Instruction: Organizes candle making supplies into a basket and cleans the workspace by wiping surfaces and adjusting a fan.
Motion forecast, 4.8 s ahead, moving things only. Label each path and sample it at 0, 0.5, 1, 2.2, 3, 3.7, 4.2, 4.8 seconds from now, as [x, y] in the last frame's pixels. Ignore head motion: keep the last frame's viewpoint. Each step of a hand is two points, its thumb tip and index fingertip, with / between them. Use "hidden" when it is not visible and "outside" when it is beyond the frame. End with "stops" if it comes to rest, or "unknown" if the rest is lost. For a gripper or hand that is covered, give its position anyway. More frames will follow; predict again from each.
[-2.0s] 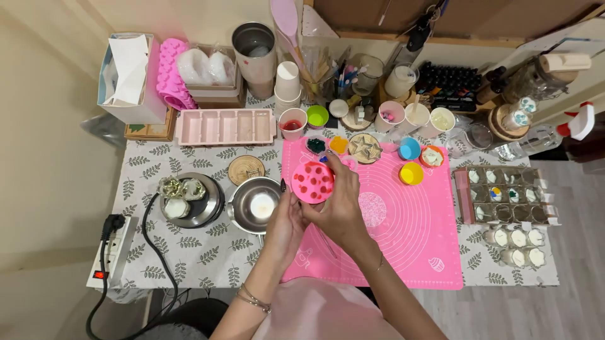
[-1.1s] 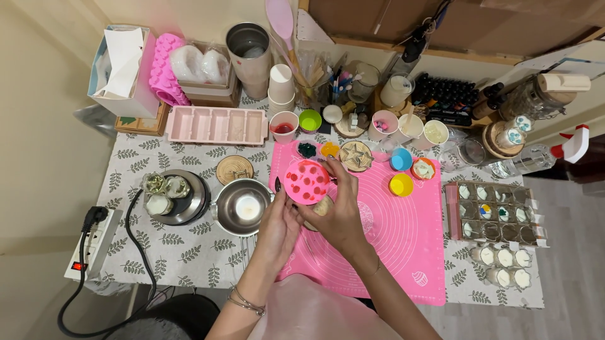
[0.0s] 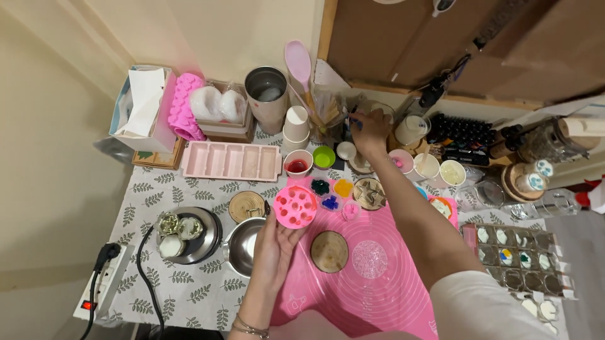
round pink silicone mold: [295, 207] [292, 198] [290, 201] [284, 226] [254, 227] [334, 261] [361, 261] [360, 255]
blue sculpting tool: hidden hidden hidden [336, 260] [311, 159] [417, 260] [434, 267] [422, 260]
paper cup with red wax: [298, 164] [298, 164] [298, 164] [298, 164] [297, 168] [392, 264] [411, 262] [406, 261]
left hand: [271, 211]/[291, 204] [269, 203]/[289, 196] [268, 205]/[287, 197] [255, 222]/[284, 209] [225, 229]/[250, 210] [311, 252]/[336, 242] [341, 260]/[356, 242] [342, 256]/[356, 241]
right hand: [354, 127]/[351, 118] [360, 117]/[359, 112] [349, 113]/[353, 112] [349, 262]/[337, 229] [310, 165]/[312, 172] [401, 257]/[401, 246] [406, 259]/[414, 240] [387, 246]/[402, 219]

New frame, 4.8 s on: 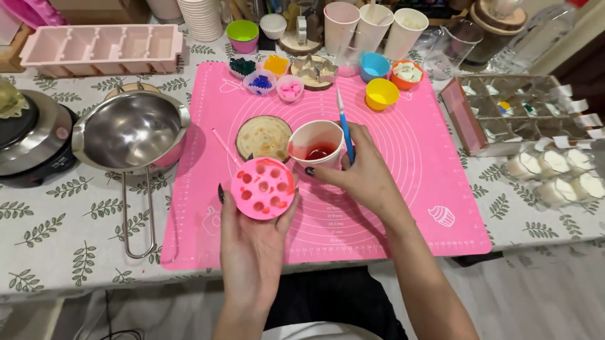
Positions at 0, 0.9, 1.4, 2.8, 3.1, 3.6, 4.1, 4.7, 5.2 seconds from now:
round pink silicone mold: [263, 188] [257, 187] [250, 178] [308, 180] [345, 196] [433, 203] [406, 232] [336, 180] [336, 180]
blue sculpting tool: [346, 134] [366, 169] [363, 184] [371, 220] [417, 254] stops
paper cup with red wax: [317, 147] [305, 236] stops
left hand: [223, 192]/[257, 168] [210, 186]/[249, 162] [185, 171]/[231, 143] [261, 176]/[299, 161] [306, 196]/[338, 185] [351, 174]/[347, 162] [405, 186]/[395, 164] outside outside
right hand: [315, 171]/[335, 126] [346, 206]/[350, 157] [369, 198]/[361, 199] [368, 229]/[377, 225] [384, 253]/[406, 169] [398, 231]/[464, 171] [391, 272]/[422, 214] outside outside

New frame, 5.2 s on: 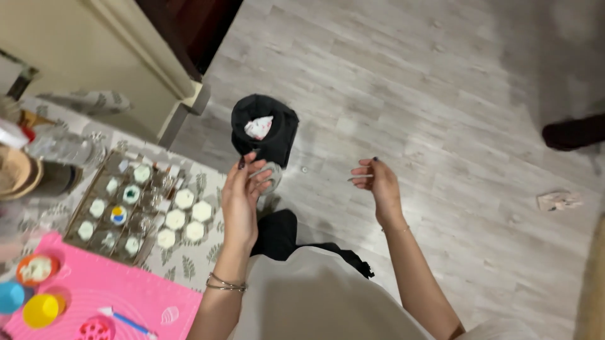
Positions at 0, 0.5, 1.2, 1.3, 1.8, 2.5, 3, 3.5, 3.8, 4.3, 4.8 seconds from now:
clear plastic tealight cup: [304, 170] [304, 170] [304, 170] [304, 170] [298, 158] [279, 121] [144, 326] outside outside outside outside
left hand: [243, 168]/[253, 157] [276, 136]/[284, 130] [300, 99]/[305, 95] [303, 96]/[307, 92] [299, 85]/[304, 83] [233, 182]/[225, 170] outside outside outside outside outside
right hand: [378, 161]/[362, 163] [342, 155]/[335, 147] [321, 158]/[318, 139] [320, 156]/[318, 137] [334, 156]/[333, 153] [264, 118]/[254, 104] outside outside outside outside outside

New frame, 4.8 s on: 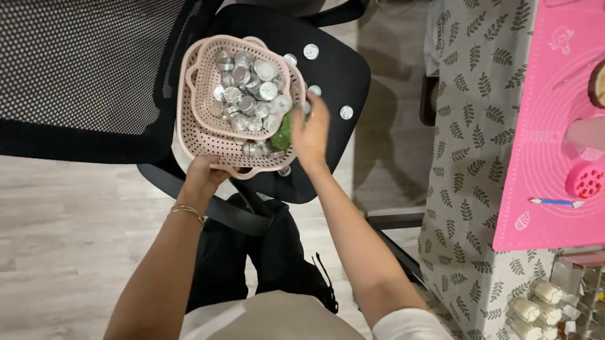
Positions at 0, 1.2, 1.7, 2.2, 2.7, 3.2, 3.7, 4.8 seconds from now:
large pink perforated basket: [241, 111] [229, 108] [231, 108] [234, 109] [233, 105] [227, 102] [233, 101] [233, 101]
silver tealight cup: [285, 171] [298, 147] [309, 140] hidden hidden hidden hidden hidden
silver tealight cup: [315, 115] [315, 115] [315, 115] [315, 115] [311, 109] [307, 104] [308, 105] hidden
left hand: [216, 157]/[224, 150] [207, 156]/[215, 151] [208, 157]/[216, 154] [207, 152]/[213, 150] [205, 150]/[211, 148] [195, 139]/[162, 149] [203, 130]/[196, 123] [196, 126]/[208, 128]
right hand: [298, 111]/[310, 94] [299, 140]/[297, 134] [300, 139]/[302, 138] [269, 92]/[270, 86] [290, 127]/[293, 93] [289, 119]/[291, 100] [288, 102]/[300, 88] [326, 108]/[331, 99]

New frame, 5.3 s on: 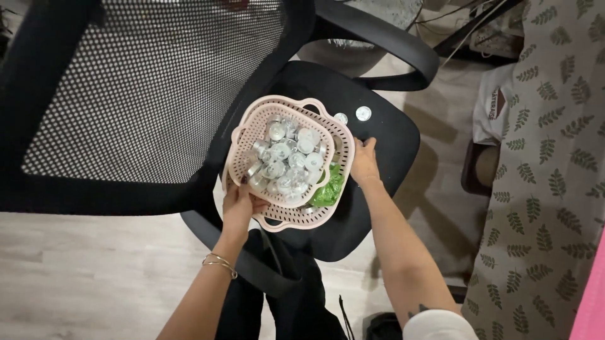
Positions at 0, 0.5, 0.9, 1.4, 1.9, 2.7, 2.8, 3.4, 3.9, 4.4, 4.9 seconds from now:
large pink perforated basket: [291, 168] [291, 168] [291, 168] [291, 168] [291, 168] [291, 168] [291, 168] [291, 168] [291, 168] [300, 174] [320, 185]
small pink basket of tealight cups: [283, 155] [282, 155] [279, 158] [282, 161] [283, 156] [285, 157] [286, 155] [318, 135] [308, 172] [300, 171] [329, 175]
crumpled green plastic bag: [328, 188] [328, 188] [328, 188] [328, 188] [328, 188] [328, 188] [328, 188] [383, 200] [353, 247] [338, 247] [351, 262]
left hand: [245, 183]/[254, 186] [242, 184]/[251, 184] [242, 186]/[252, 186] [243, 179]/[251, 184] [243, 175]/[249, 175] [250, 180]/[257, 180] [246, 178]/[253, 177] [269, 162]/[279, 169] [267, 197]/[273, 199] [268, 201]/[270, 200] [285, 202]/[283, 190]
right hand: [347, 151]/[349, 138] [346, 154]/[358, 140] [359, 146]/[374, 133] [353, 127]/[351, 115] [349, 130]/[345, 113] [298, 149]/[307, 125] [342, 151]/[346, 139] [391, 201]/[393, 188] [358, 221]/[357, 216] [329, 217]/[326, 209] [347, 230]/[341, 225]

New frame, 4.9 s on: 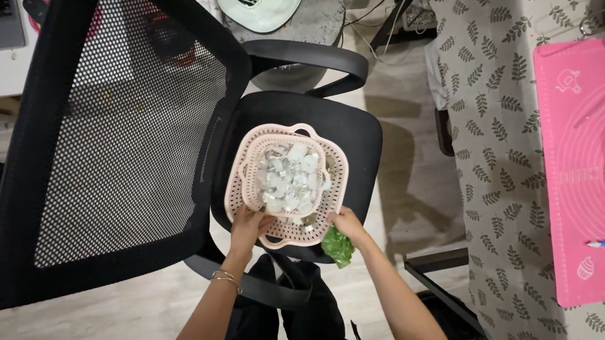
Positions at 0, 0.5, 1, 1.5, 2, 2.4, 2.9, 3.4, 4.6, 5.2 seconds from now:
large pink perforated basket: [286, 186] [289, 137] [303, 137] [363, 151] [426, 128] [340, 148] [391, 137] [420, 129] [403, 152] [400, 156]
small pink basket of tealight cups: [285, 175] [425, 136] stops
crumpled green plastic bag: [337, 246] [330, 197] [341, 198] [402, 227] [452, 219] [393, 220] [449, 218] [442, 221] [415, 234] [404, 235]
left hand: [261, 211]/[258, 201] [258, 212]/[255, 207] [261, 222]/[256, 213] [289, 205]/[271, 183] [328, 215]/[323, 192] [394, 300]/[410, 290] [344, 216]/[327, 198] [292, 222]/[269, 216] [310, 176]/[294, 155] [312, 174]/[301, 152]
right hand: [330, 218]/[324, 215] [327, 173]/[323, 169] [339, 174]/[336, 170] [400, 198]/[395, 194] [454, 186]/[447, 182] [384, 191]/[376, 185] [437, 184]/[430, 176] [446, 188]/[440, 183] [423, 201]/[417, 195] [415, 206]/[409, 202]

